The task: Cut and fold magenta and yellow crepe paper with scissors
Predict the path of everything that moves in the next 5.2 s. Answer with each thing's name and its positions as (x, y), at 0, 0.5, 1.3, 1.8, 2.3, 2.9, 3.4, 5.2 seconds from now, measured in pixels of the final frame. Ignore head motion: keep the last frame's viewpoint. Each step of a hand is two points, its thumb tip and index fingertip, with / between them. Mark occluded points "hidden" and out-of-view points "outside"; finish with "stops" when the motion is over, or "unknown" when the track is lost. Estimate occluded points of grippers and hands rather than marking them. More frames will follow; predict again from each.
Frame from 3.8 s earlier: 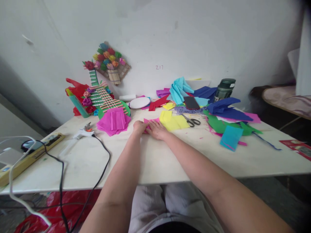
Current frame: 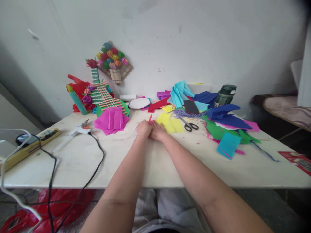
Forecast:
long yellow crepe paper strip: (172, 126) (172, 126) (172, 126) (172, 126) (172, 126) (172, 126) (172, 126) (163, 125)

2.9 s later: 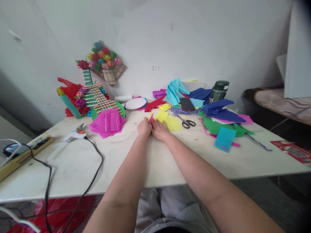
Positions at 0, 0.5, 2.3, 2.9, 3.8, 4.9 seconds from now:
small magenta crepe paper piece: (151, 120) (150, 122) (148, 121) (147, 120) (140, 118) (136, 116)
long yellow crepe paper strip: (170, 124) (170, 124) (162, 124) (161, 124) (152, 117) (147, 116)
black-handled scissors: (186, 122) (186, 122) (186, 122) (184, 120) (169, 116) (153, 126)
folded yellow crepe paper square: (162, 116) (162, 116) hidden (160, 109) stops
left hand: (149, 124)/(148, 122) (149, 122)/(148, 124) (148, 120)/(147, 122) (147, 120)/(147, 120) (139, 117)/(139, 117) (135, 115)/(136, 116)

